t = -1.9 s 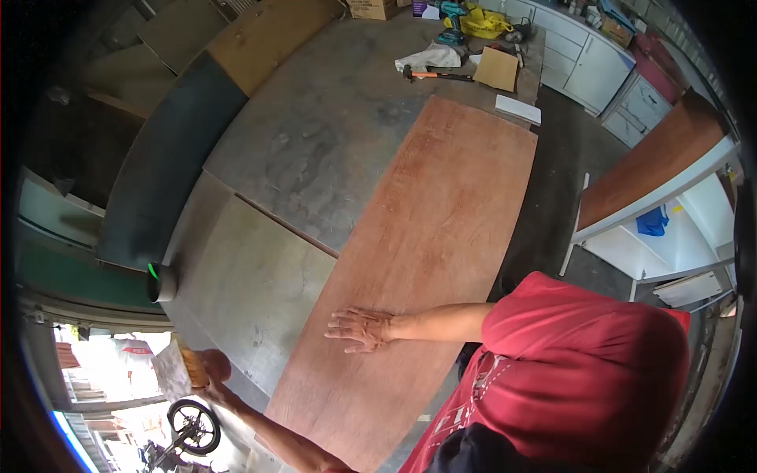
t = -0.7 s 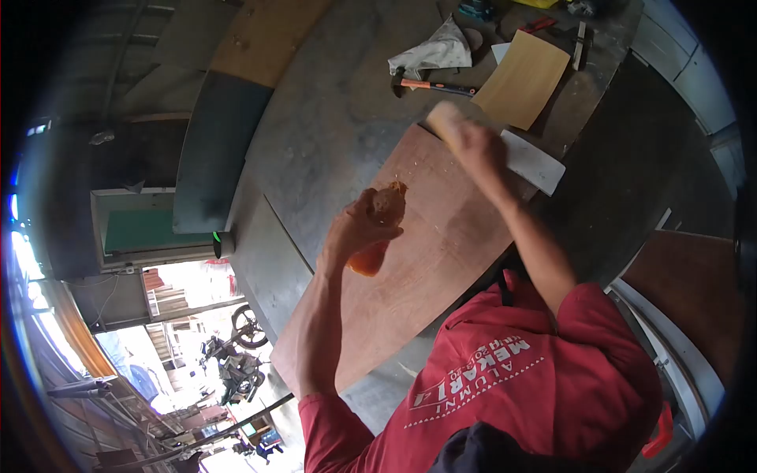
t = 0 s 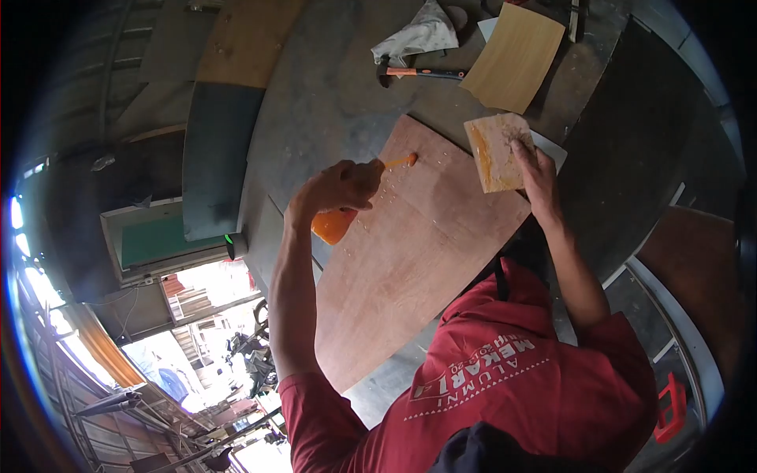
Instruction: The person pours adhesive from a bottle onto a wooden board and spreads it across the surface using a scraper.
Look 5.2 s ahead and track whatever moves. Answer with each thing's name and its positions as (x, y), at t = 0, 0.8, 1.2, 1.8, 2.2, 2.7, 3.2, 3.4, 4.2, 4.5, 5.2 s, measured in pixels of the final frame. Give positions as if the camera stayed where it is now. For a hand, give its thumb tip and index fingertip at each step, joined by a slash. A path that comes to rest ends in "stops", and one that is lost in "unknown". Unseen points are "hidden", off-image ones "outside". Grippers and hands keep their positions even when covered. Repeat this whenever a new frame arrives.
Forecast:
plastic bottle of amber adhesive: (345, 203) (316, 304) (299, 286) (300, 236) stops
flat beige scraper: (499, 151) (356, 243) (326, 286) (388, 187) (411, 173) (488, 264) (385, 186) (390, 167) (386, 166) (396, 172) (470, 275)
left hand: (365, 210)/(355, 173) (327, 312)/(314, 280) (311, 299)/(284, 273) (308, 237)/(282, 236) (362, 296)/(363, 293) (520, 338)/(532, 335) (500, 363)/(500, 359) (491, 362)/(491, 359) (494, 348)/(493, 345) (503, 348)/(501, 343) (497, 366)/(497, 361)
right hand: (514, 143)/(508, 147) (367, 244)/(360, 237) (340, 281)/(324, 280) (401, 185)/(396, 178) (418, 175)/(411, 172) (502, 265)/(489, 259) (398, 178)/(386, 177) (399, 163)/(387, 163) (396, 163)/(384, 163) (406, 167)/(396, 169) (477, 274)/(471, 262)

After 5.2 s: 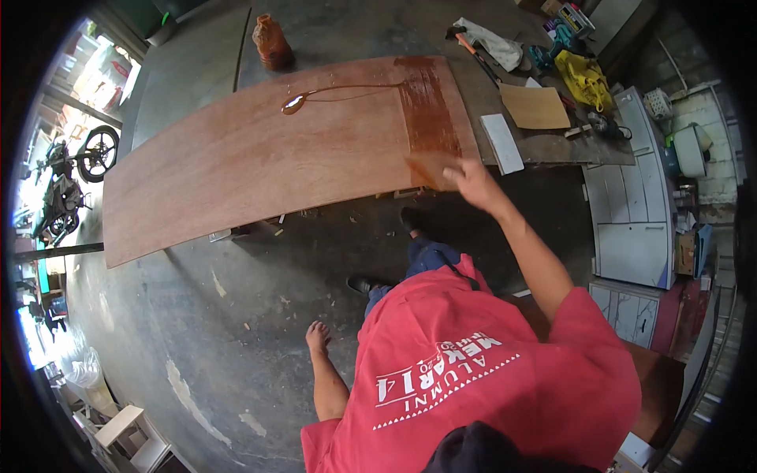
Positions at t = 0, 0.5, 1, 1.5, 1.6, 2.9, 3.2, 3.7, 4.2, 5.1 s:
flat beige scraper: (433, 170) (417, 94) (436, 63) (449, 74) (435, 66) (469, 86) (461, 102) (485, 123) (454, 115) (481, 177)
left hand: (321, 321)/(318, 318) (379, 323)/(377, 322) (452, 285)/(446, 285) (469, 279)/(461, 282) (475, 278)/(467, 281) (522, 153)/(499, 135) (530, 156)/(510, 131) (522, 242)/(508, 247) (510, 265)/(503, 268) (509, 262)/(503, 266)
right hand: (446, 171)/(441, 162) (430, 96)/(419, 92) (448, 64)/(439, 70) (456, 64)/(446, 72) (448, 60)/(437, 67) (473, 69)/(463, 80) (471, 93)/(459, 99) (491, 107)/(480, 115) (472, 112)/(460, 116) (493, 167)/(484, 172)

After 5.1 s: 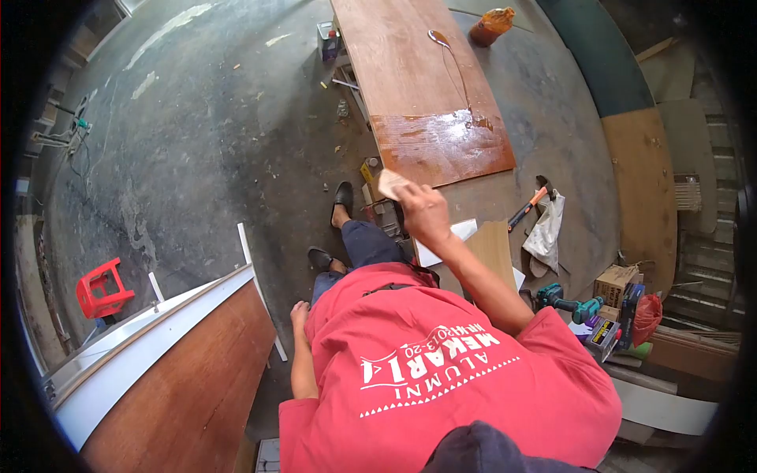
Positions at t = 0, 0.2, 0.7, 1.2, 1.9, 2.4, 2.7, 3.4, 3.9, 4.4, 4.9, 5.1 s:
flat beige scraper: (394, 184) (400, 172) (416, 186) (475, 139) (513, 156) (525, 141) (508, 126) (483, 145) (430, 197) (377, 100) (463, 111) (371, 116)
left hand: (307, 300)/(302, 297) (306, 296)/(302, 291) (296, 288)/(294, 281) (291, 286)/(287, 282) (295, 288)/(292, 283) (297, 293)/(300, 291) (290, 286)/(287, 282) (295, 288)/(292, 285) (295, 285)/(291, 281) (290, 288)/(287, 283) (292, 286)/(288, 282) (295, 283)/(290, 279)
right hand: (410, 199)/(401, 189) (415, 192)/(404, 176) (429, 195)/(418, 183) (487, 155)/(477, 141) (521, 169)/(508, 162) (545, 157)/(536, 143) (519, 135)/(514, 124) (487, 153)/(486, 145) (443, 196)/(437, 185) (397, 110)/(393, 106) (461, 123)/(451, 107) (387, 132)/(384, 128)

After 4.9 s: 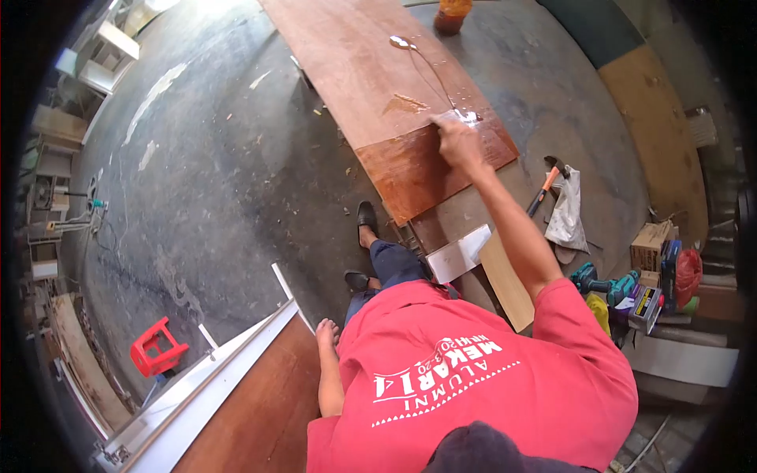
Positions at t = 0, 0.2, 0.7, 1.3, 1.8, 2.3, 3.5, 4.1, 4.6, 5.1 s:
flat beige scraper: (444, 118) (352, 153) (391, 192) (383, 165) (468, 167) (476, 144) (403, 110) (433, 114) (474, 93) (479, 90)
left hand: (330, 318)/(327, 314) (332, 315)/(328, 311) (344, 342)/(341, 337) (333, 327)/(328, 323) (336, 335)/(335, 330) (307, 328)/(304, 323) (321, 19)/(325, 10) (345, 22)/(342, 8) stops
right hand: (445, 132)/(431, 118) (372, 165)/(369, 161) (417, 176)/(400, 172) (410, 169)/(395, 164) (478, 179)/(460, 168) (488, 163)/(478, 147) (408, 122)/(407, 117) (428, 119)/(437, 123) (476, 101)/(478, 94) (484, 98)/(485, 91)

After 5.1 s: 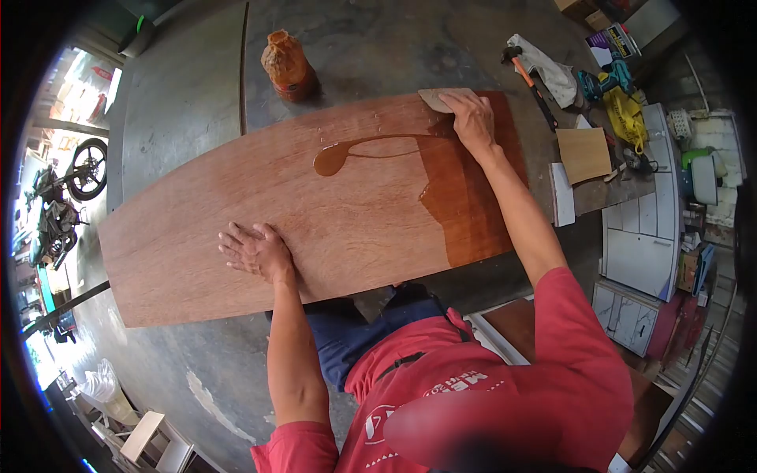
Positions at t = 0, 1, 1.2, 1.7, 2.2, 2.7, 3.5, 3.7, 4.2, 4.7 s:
flat beige scraper: (442, 101) (470, 93) (473, 97) (423, 166) (460, 273) (363, 155) (463, 249) (441, 150) (410, 114) (404, 97)
right hand: (459, 104)/(446, 95) (490, 105)/(475, 92) (490, 109)/(478, 95) (450, 169)/(434, 164) (487, 276)/(468, 271) (386, 145)/(365, 150) (493, 258)/(478, 248) (467, 160)/(449, 145) (428, 120)/(409, 110) (427, 103)/(411, 93)

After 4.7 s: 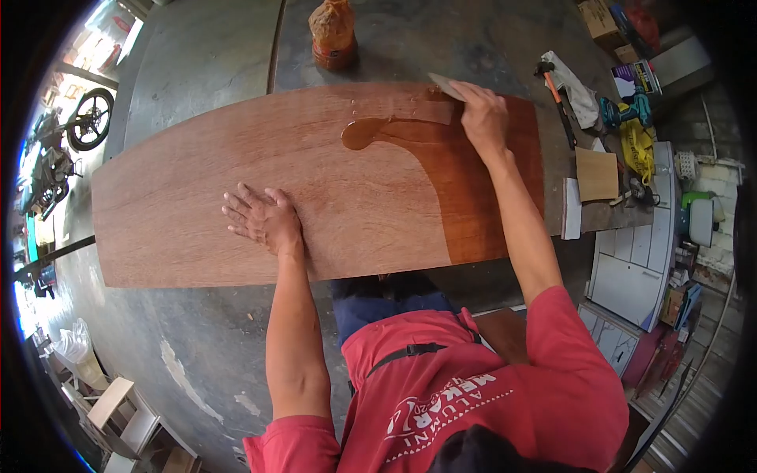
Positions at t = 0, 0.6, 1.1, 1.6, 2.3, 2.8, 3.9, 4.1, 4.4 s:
flat beige scraper: (447, 86) (433, 145) (425, 107) (462, 151) (445, 118) (443, 136) (468, 246) (475, 139) (466, 111)
right hand: (469, 96)/(454, 84) (462, 145)/(441, 135) (445, 112)/(428, 103) (481, 153)/(461, 149) (455, 123)/(441, 126) (471, 141)/(451, 131) (494, 257)/(481, 246) (497, 154)/(485, 137) (480, 117)/(467, 103)

